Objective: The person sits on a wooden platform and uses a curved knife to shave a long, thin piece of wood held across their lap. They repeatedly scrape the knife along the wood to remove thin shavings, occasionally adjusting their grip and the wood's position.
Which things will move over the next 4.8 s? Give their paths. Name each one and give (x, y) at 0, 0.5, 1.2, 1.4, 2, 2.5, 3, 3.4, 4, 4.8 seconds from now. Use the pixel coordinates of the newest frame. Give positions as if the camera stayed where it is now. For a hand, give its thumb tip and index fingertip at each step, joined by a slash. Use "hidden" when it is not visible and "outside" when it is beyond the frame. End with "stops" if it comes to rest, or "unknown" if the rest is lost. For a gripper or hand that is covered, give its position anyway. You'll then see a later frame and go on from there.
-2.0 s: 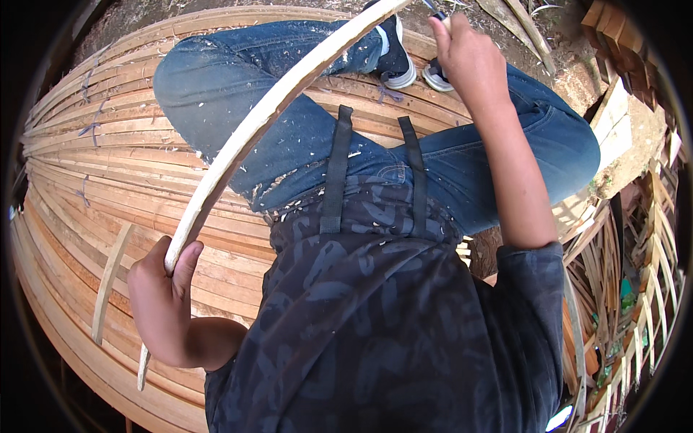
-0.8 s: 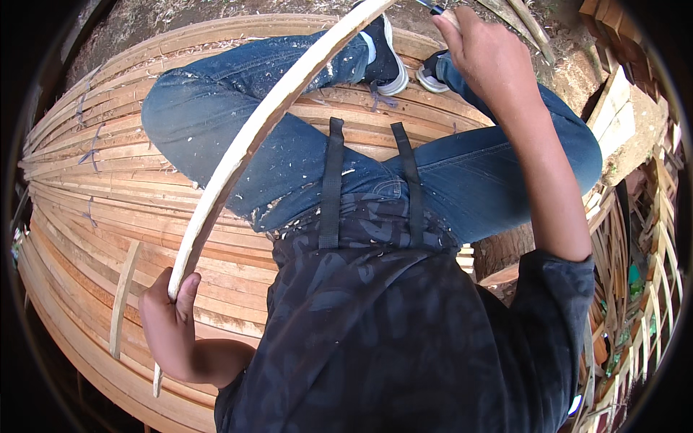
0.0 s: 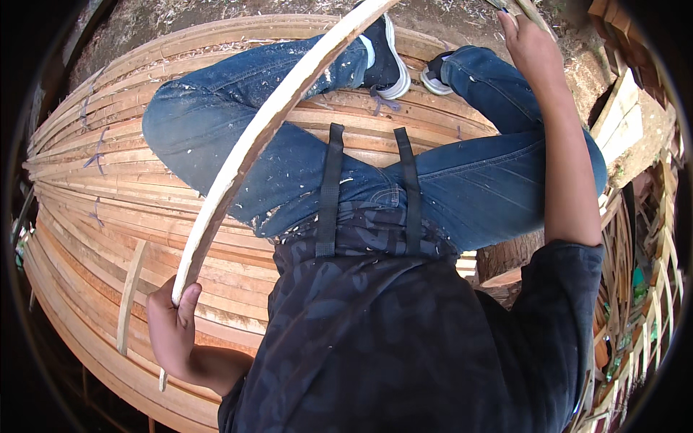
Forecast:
long thin wooden stick: (260, 129) (251, 132) (243, 133) (222, 130) (217, 164) (219, 152) (209, 153) (197, 148) (194, 144) (196, 155)
curved knife with wooden handle: (502, 9) (428, 17) (439, 18) (411, 18) (330, 98) (342, 83) (372, 66) (431, 18) (389, 41) (372, 44)
left hand: (193, 278)/(185, 293) (184, 281)/(181, 296) (193, 264)/(182, 280) (185, 252)/(170, 268) (188, 236)/(176, 249) (191, 226)/(181, 240) (178, 239)/(165, 255) (160, 254)/(149, 270) (157, 257)/(146, 271) (163, 255)/(152, 271)
right hand: (490, 14)/(504, 20) (427, 37)/(452, 42) (436, 30)/(462, 29) (411, 38)/(432, 31) (347, 110)/(345, 114) (359, 93)/(350, 108) (399, 72)/(371, 95) (433, 41)/(409, 49) (418, 52)/(389, 63) (394, 59)/(373, 74)

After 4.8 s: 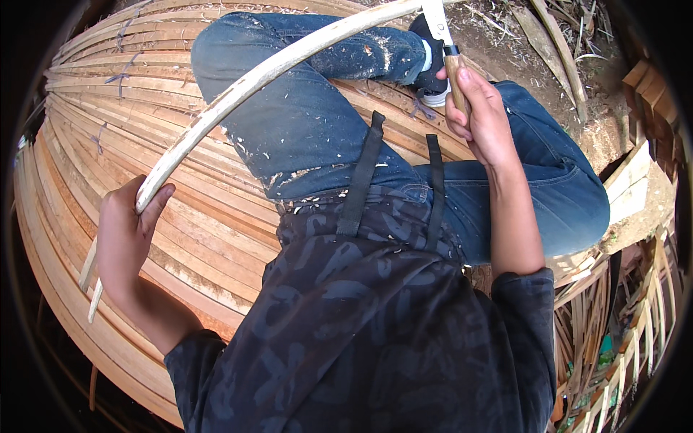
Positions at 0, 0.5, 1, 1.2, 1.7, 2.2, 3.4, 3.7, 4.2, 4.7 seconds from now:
long thin wooden stick: (243, 89) (251, 76) (252, 80) (252, 82) (252, 81) hidden (249, 80) (243, 80) (250, 74) (231, 78)
curved knife with wooden handle: (449, 47) (388, 84) (425, 38) (423, 34) (398, 46) (394, 50) (423, 41) (427, 37) (420, 39) (460, 35)
left hand: (167, 182)/(147, 197) (189, 146)/(176, 154) (191, 141)/(183, 146) stops
right hand: (466, 66)/(440, 73) (410, 87)/(401, 104) (416, 63)/(401, 76) (438, 48)/(416, 55) (414, 58)/(398, 69) (408, 61)/(394, 71) (430, 55)/(418, 61) (414, 56)/(421, 61) (409, 70)/(413, 62) (420, 65)/(428, 65)

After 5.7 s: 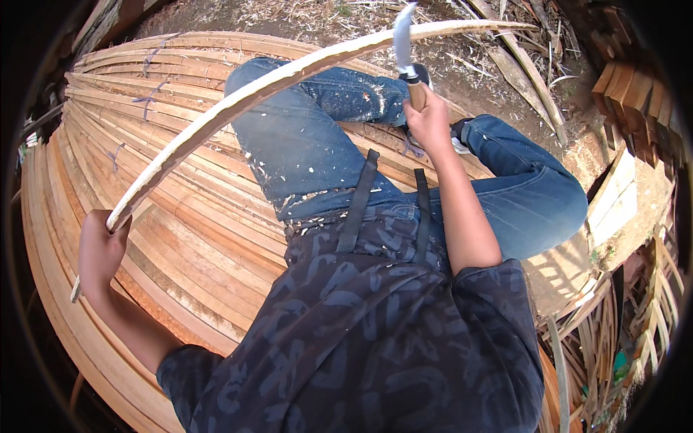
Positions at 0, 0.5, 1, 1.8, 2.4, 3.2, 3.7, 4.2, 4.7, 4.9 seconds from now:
long thin wooden stick: (253, 93) (262, 85) (260, 88) (252, 83) (257, 75) (258, 75) (256, 78) (257, 76) (253, 82) (250, 85)
curved knife with wooden handle: (410, 76) (400, 82) (382, 97) (412, 102) (427, 75) (444, 50) (444, 62) (451, 59) (437, 60) (434, 62)
left hand: (122, 218)/(115, 225) (120, 211)/(112, 221) (122, 212)/(112, 223) (130, 209)/(114, 208) stops
right hand: (404, 97)/(411, 96) (397, 103)/(402, 91) (393, 104)/(396, 97) (418, 121)/(421, 114) (420, 103)/(422, 89) (420, 80)/(425, 81) (415, 90)/(421, 78) (416, 91)/(420, 79) (411, 90)/(415, 85) (421, 89)/(425, 82)

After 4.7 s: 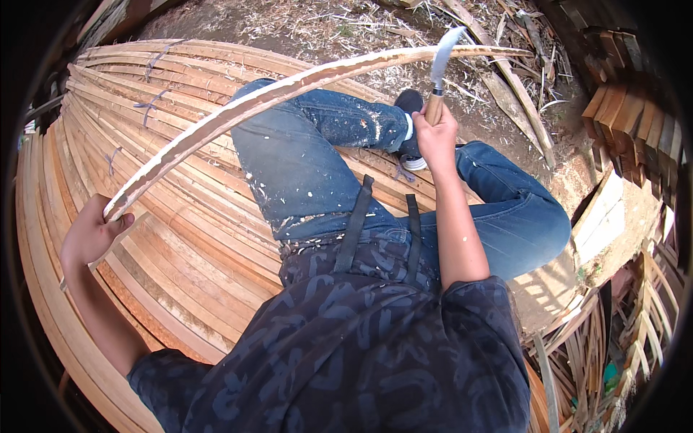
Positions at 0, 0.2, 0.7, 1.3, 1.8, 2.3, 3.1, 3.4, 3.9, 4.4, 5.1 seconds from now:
long thin wooden stick: (260, 99) (257, 101) (258, 99) (258, 104) (257, 105) (256, 107) (252, 116) (248, 118) (248, 112) (245, 114) (242, 112)
curved knife with wooden handle: (437, 90) (434, 91) (432, 88) (392, 105) (394, 106) (392, 103) (382, 121) (425, 107) (371, 113) (414, 156) (374, 148)
right hand: (410, 117)/(415, 113) (420, 117)/(424, 110) (408, 117)/(414, 107) (403, 121)/(405, 108) (404, 123)/(407, 106) (396, 125)/(398, 109) (393, 136)/(396, 121) (419, 130)/(421, 114) (375, 139)/(373, 121) (415, 173)/(425, 164) (370, 169)/(378, 160)

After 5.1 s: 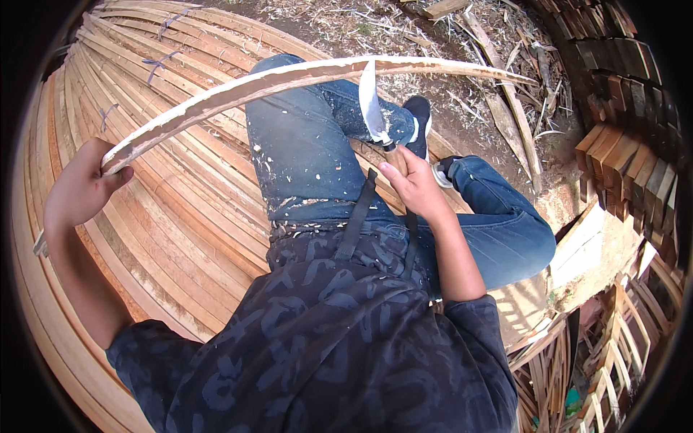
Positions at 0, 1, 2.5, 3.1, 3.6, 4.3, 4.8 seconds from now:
long thin wooden stick: (264, 82) (271, 88) (269, 92) (262, 96) (265, 95) stops
curved knife with wooden handle: (388, 144) (402, 125) (386, 134) (451, 125) (454, 116) (433, 119) (444, 116)
left hand: (122, 171)/(110, 162) (123, 181)/(113, 170) stops
right hand: (382, 163)/(388, 157) (397, 142)/(391, 133) (396, 141)/(379, 158) (443, 139)/(426, 148) (456, 129)/(434, 137) (446, 131)/(424, 138) (450, 127)/(428, 130)

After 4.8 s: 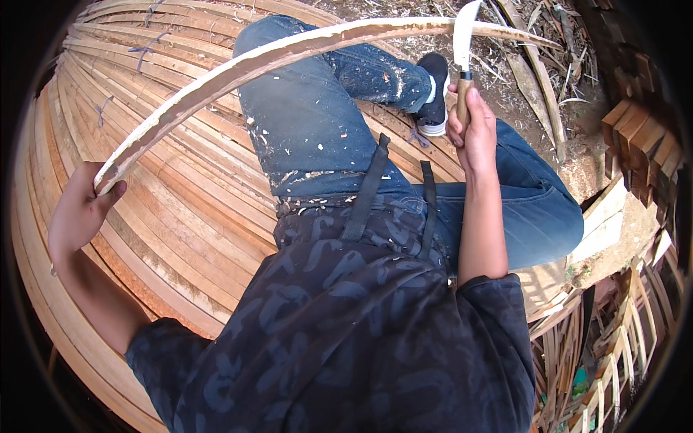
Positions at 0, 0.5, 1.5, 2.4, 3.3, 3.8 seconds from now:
long thin wooden stick: (260, 60) (261, 63) (267, 61) (266, 62) (270, 74) (264, 79)
curved knife with wooden handle: (466, 74) (476, 76) (456, 74) (457, 68) (409, 82) (413, 84)
left hand: (116, 181)/(105, 172) (117, 184)/(107, 174) (128, 174)/(118, 165) (137, 164)/(128, 158) (162, 159)/(153, 154) (167, 155)/(157, 151)
right hand: (473, 86)/(448, 89) (482, 88)/(456, 89) (468, 86)/(446, 85) (459, 82)/(436, 84) (421, 93)/(404, 106) (421, 96)/(403, 107)

